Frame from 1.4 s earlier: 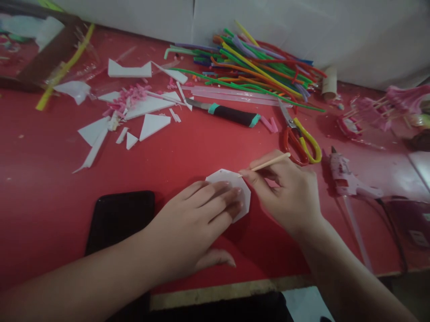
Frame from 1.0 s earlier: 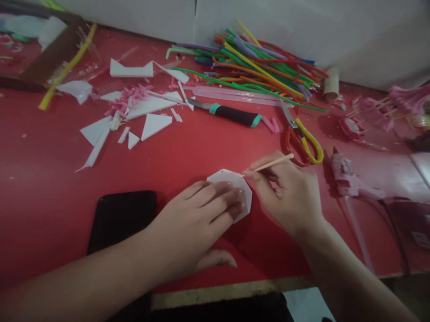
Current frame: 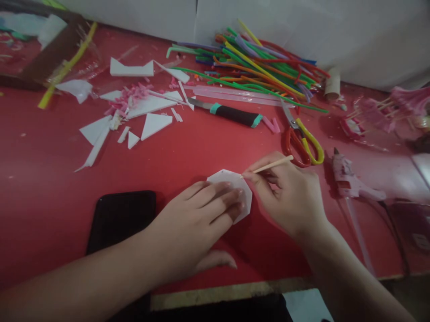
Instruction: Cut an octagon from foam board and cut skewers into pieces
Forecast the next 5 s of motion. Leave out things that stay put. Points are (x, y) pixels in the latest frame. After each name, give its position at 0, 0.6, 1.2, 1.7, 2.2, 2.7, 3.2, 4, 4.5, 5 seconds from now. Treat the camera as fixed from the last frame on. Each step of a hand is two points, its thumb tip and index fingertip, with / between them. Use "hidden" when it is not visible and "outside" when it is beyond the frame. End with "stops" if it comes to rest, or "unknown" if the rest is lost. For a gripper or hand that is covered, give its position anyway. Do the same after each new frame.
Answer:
white foam board octagon: (229, 195) (229, 196) (229, 196) (220, 184) (217, 188) (207, 186) (215, 206) (218, 183) stops
wooden skewer: (267, 166) (264, 166) (263, 166) (300, 221) (290, 230) (280, 239) (298, 153) (278, 163) (268, 162) (266, 163)
left hand: (236, 264)/(242, 211) (237, 266)/(243, 210) (240, 263)/(245, 210) (222, 193)/(220, 174) (209, 196)/(216, 198) (210, 183)/(201, 158) (215, 216)/(231, 203) (209, 208)/(234, 191) stops
right hand: (251, 172)/(251, 176) (246, 171)/(250, 178) (246, 172)/(248, 178) (256, 196)/(271, 206) unknown

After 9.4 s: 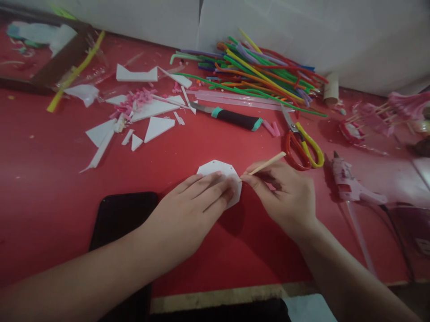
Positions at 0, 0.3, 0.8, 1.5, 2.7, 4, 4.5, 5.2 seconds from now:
wooden skewer: (263, 165) (265, 165) (266, 168) (267, 174) (262, 170) (294, 158) (274, 161) (268, 171)
left hand: (208, 208)/(236, 190) (209, 208)/(235, 191) (209, 208)/(235, 191) (211, 209)/(234, 192) (212, 210)/(235, 195) (226, 216)/(229, 189) (221, 209)/(228, 184) (224, 212)/(231, 202)
right hand: (246, 174)/(246, 176) (247, 175)/(246, 175) (248, 175)/(245, 177) (248, 176)/(247, 183) (244, 177)/(245, 183) (263, 166)/(264, 155) (257, 168)/(259, 161) (250, 176)/(252, 178)

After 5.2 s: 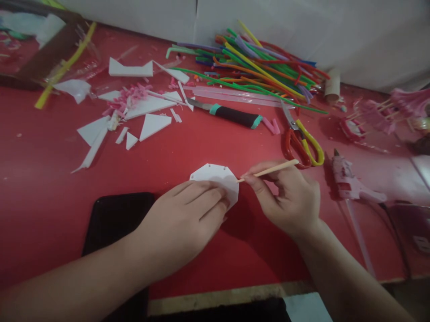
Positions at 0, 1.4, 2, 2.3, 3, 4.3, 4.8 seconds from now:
wooden skewer: (268, 171) (265, 170) (263, 173) (265, 175) (258, 172) (261, 172) (278, 170)
left hand: (222, 213)/(230, 202) (223, 210)/(231, 201) (221, 211)/(236, 197) (218, 211)/(236, 195) (220, 212)/(235, 196) (221, 211)/(235, 192) (215, 204)/(229, 186)

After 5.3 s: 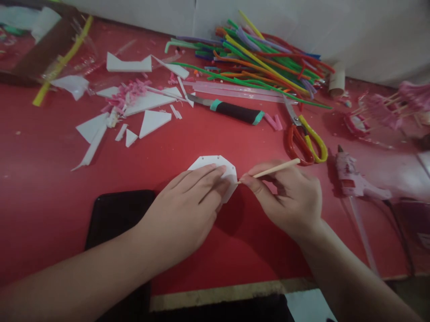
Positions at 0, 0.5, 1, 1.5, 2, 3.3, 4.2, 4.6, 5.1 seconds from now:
white foam board octagon: (213, 181) (213, 180) (213, 180) (213, 180) (214, 180) (212, 180) (212, 181) (215, 185) (217, 189)
wooden skewer: (269, 171) (269, 170) (268, 171) (267, 171) (265, 170) (260, 176) (286, 173) (304, 160) (299, 158)
left hand: (215, 202)/(231, 185) (216, 202)/(232, 184) (216, 202)/(232, 183) (216, 201)/(232, 182) (217, 201)/(233, 183) (217, 201)/(233, 182) (216, 201)/(233, 182) (225, 213)/(226, 182) (227, 209)/(223, 181)
right hand: (245, 176)/(249, 180) (245, 176)/(249, 180) (245, 175)/(247, 179) (245, 176)/(247, 180) (243, 176)/(247, 181) (242, 178)/(242, 188) (250, 177)/(252, 182) (263, 167)/(268, 168) (267, 160)/(269, 154)

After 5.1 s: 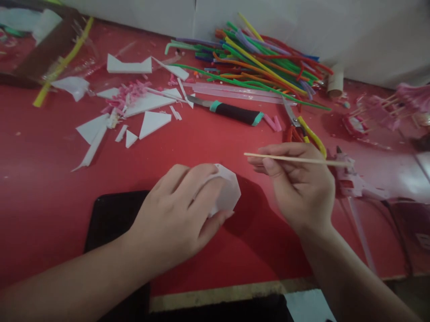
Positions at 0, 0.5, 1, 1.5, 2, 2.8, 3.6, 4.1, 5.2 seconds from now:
wooden skewer: (298, 159) (272, 162) (268, 163) stops
left hand: (227, 209)/(222, 182) (237, 238)/(232, 198) (235, 238)/(235, 198) (234, 237)/(234, 198) (235, 235)/(235, 199) (232, 231)/(233, 200) stops
right hand: (266, 161)/(268, 155) (252, 171)/(248, 166) (251, 172)/(245, 167) (251, 173)/(246, 166) (252, 172)/(246, 166) (254, 170)/(245, 168) (253, 170)/(245, 168) (251, 171)/(246, 175) (251, 172)/(245, 173)

